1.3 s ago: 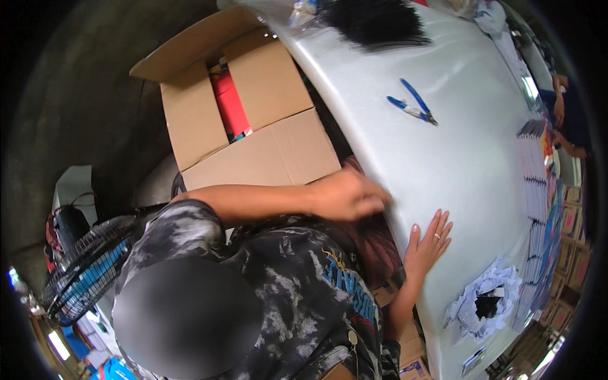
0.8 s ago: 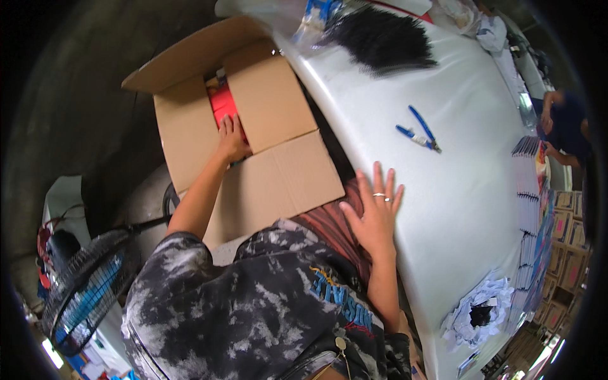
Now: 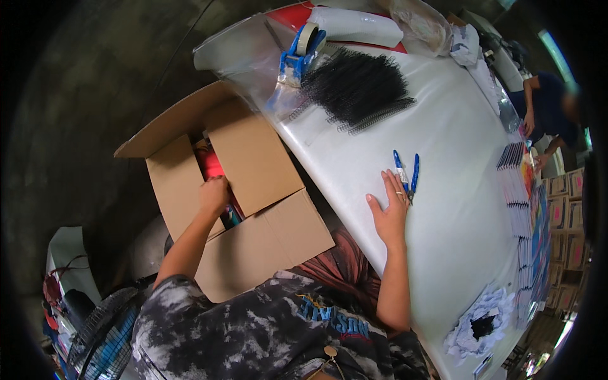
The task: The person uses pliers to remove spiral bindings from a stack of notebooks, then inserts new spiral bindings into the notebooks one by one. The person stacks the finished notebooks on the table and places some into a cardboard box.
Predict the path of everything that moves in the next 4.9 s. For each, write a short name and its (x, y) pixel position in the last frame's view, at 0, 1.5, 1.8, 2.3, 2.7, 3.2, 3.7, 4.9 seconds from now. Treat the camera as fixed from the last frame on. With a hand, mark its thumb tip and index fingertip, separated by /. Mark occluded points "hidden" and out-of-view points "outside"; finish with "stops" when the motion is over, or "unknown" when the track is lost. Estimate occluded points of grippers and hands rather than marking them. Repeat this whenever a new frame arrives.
red sheet: (213, 169) (222, 173) (219, 177) (224, 167) (229, 184) (212, 52) (255, 72) (271, 74)
blue tape dispenser: (300, 55) (306, 54) (302, 58) (305, 56) (302, 51) (313, 48) (317, 49) (300, 59)
left hand: (224, 188)/(224, 180) (198, 180)/(198, 186) (217, 182)/(207, 185) (231, 169)/(210, 167) (225, 168)/(216, 168) (140, 44)/(131, 52) (212, 47)/(207, 49) (224, 175)/(245, 173)
right hand: (370, 196)/(383, 174) (300, 75)/(309, 60) (303, 71)/(308, 62) (309, 66)/(313, 58) (301, 69)/(310, 60) (306, 70)/(314, 61) (317, 64)/(325, 58) (256, 206)/(239, 179)

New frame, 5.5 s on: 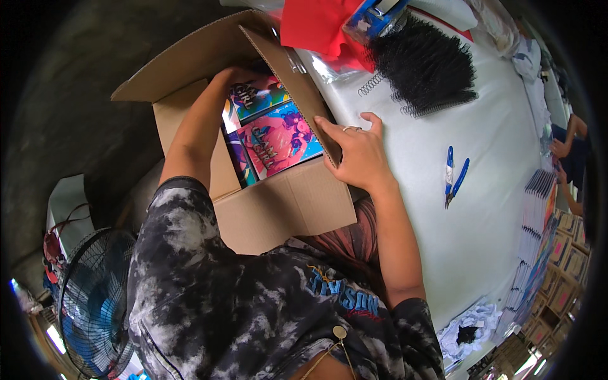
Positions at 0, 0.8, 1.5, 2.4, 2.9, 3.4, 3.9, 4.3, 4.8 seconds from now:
open cardboard box: (252, 138) (265, 126) (265, 122) (272, 130) (270, 135) (264, 140) (266, 150) (266, 137) (266, 137)
stack of purple Glam Girl notebooks: (257, 97) (249, 101) (246, 104) (247, 92) (238, 98) (229, 89) (185, 109) (404, 197) (449, 257)
left hand: (268, 82)/(264, 86) (261, 80)/(264, 77) (258, 91)/(266, 84) (267, 70)/(261, 74) (264, 72)/(259, 75) (236, 68)/(232, 75) (144, 147)/(163, 107) (379, 176)/(378, 169) (244, 66)/(259, 82)
right hand: (329, 157)/(319, 121) (329, 158)/(317, 120) (327, 161)/(317, 122) (323, 151)/(319, 117) (317, 160)/(309, 121) (314, 151)/(312, 114) (289, 178)/(293, 137) (446, 213)/(426, 180) (460, 281)/(455, 262)

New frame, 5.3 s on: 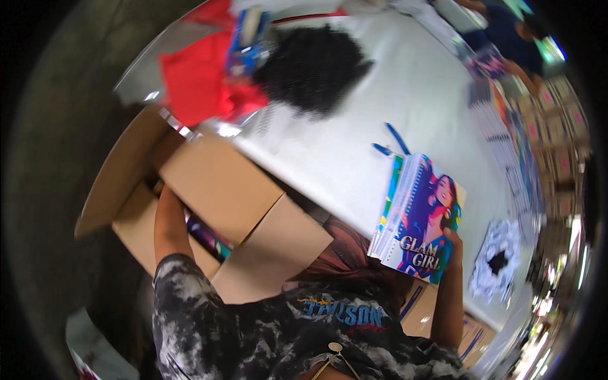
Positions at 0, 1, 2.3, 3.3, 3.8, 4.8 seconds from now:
stack of purple Glam Girl notebooks: (421, 218) (412, 218) (422, 207) (423, 207) (425, 204) (434, 190)
stack of purple Glam Girl notebooks: hidden hidden (145, 213) (330, 149) (367, 144) (377, 153)
bunch of orange Glam Girl notebooks: hidden hidden hidden (365, 145) (359, 167) (356, 164)
left hand: (188, 157)/(186, 159) (171, 153)/(168, 150) (142, 208)/(132, 211) (299, 152)/(328, 155) (354, 132)/(347, 134) (346, 134)/(348, 137)
right hand: (447, 229)/(435, 217) (437, 226)/(424, 217) (449, 216)/(437, 207) (441, 213)/(436, 203) (442, 211)/(437, 200) (450, 195)/(445, 186)

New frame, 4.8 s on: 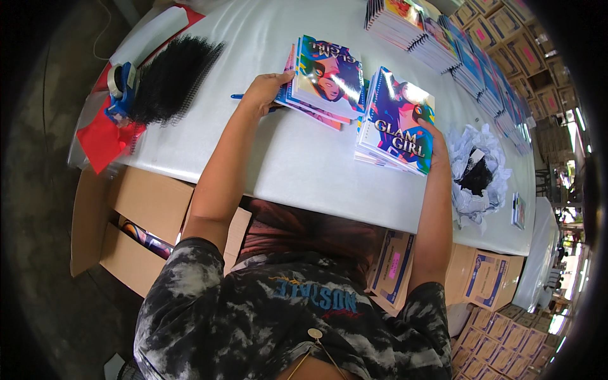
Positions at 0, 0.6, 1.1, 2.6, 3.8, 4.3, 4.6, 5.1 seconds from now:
stack of purple Glam Girl notebooks: (399, 122) (400, 121) (401, 118) (428, 128) (427, 129) (414, 133) (420, 141) (369, 71)
stack of purple Glam Girl notebooks: (328, 76) (341, 81) stops
bunch of orange Glam Girl notebooks: (306, 107) (286, 86) (215, 104) (126, 205) hidden hidden hidden hidden
left hand: (291, 73)/(294, 81) (271, 73)/(267, 78) (195, 118)/(187, 101) (131, 205)/(132, 195) (134, 208)/(135, 205) (128, 194)/(125, 186) (107, 213)/(100, 198) (268, 80)/(285, 31)
right hand: (418, 119)/(409, 116) (420, 119)/(410, 117) (421, 115)/(412, 113) (447, 126)/(438, 126) (441, 123)/(437, 120) (430, 129)/(419, 130) (445, 142)/(437, 141) (399, 62)/(388, 65)

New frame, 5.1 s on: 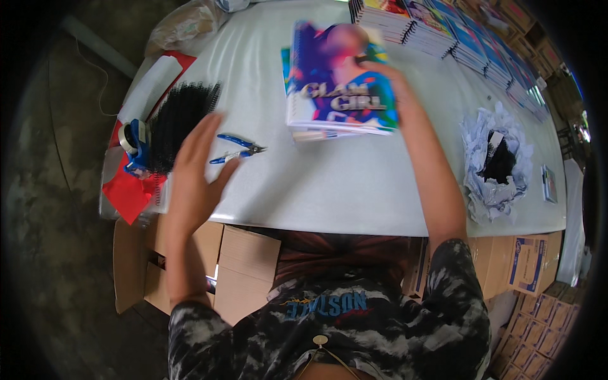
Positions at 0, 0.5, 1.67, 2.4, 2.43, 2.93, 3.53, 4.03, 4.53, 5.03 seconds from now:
blue-handled pliers: (240, 149) (240, 149) (226, 133) (291, 73) stops
stack of purple Glam Girl notebooks: (340, 79) (320, 76) stops
single notebook with blue-pink back: hidden (308, 120) (339, 174) (317, 168) (318, 166) (323, 170) (329, 172) (334, 173) (331, 180) (330, 183)
black spiral coil: hidden hidden hidden hidden hidden hidden (209, 109) (222, 142) (254, 153) (238, 160)
left hand: (233, 162)/(220, 116) (303, 159)/(316, 132) (229, 139)/(224, 133) (268, 161)/(258, 135) (272, 165)/(263, 142) (284, 181)/(286, 165) (223, 117)/(209, 116) (231, 148)/(242, 138) (258, 140)/(261, 162) (265, 163)/(263, 143)
right hand: (363, 63)/(356, 66) (329, 181)/(330, 95) (376, 182)/(374, 176) (353, 186)/(351, 176) (352, 187)/(351, 176) (350, 184)/(352, 168) (361, 181)/(357, 163) (369, 183)/(367, 164) (368, 190)/(362, 174) (365, 195)/(358, 180)

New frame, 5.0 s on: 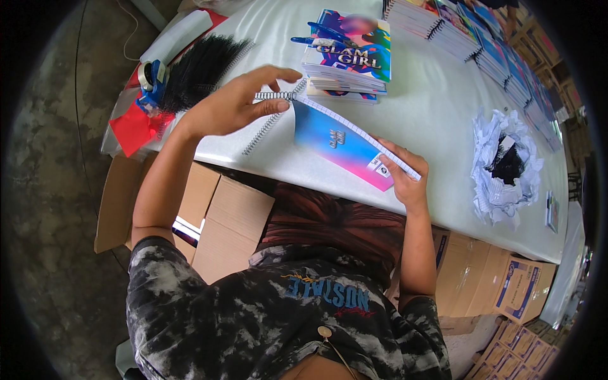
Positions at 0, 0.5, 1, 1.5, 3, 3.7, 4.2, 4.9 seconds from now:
single notebook with blue-pink back: (348, 141) (343, 148) (336, 173) (325, 175) (337, 152) (365, 154) (378, 171) (411, 142)
black spiral coil: (261, 97) (257, 102) (253, 107) (253, 132) (312, 116) (364, 124) (410, 150) (430, 125)
black spiral coil: (273, 119) (273, 119) (273, 119) (273, 119) (273, 119) (273, 119) (273, 119) (260, 80)
left hand: (288, 104)/(290, 85) (288, 108)/(292, 92) (290, 170)/(256, 103) (301, 213)/(295, 147) (339, 234)/(365, 167) (378, 225)/(372, 147) (377, 132)/(383, 128) (249, 100)/(249, 88)
right hand: (381, 159)/(377, 141) (373, 167)/(370, 145) (355, 181)/(356, 162) (343, 195)/(340, 177) (342, 174)/(348, 145) (350, 190)/(375, 138) (390, 149)/(396, 141) (396, 172)/(418, 142)

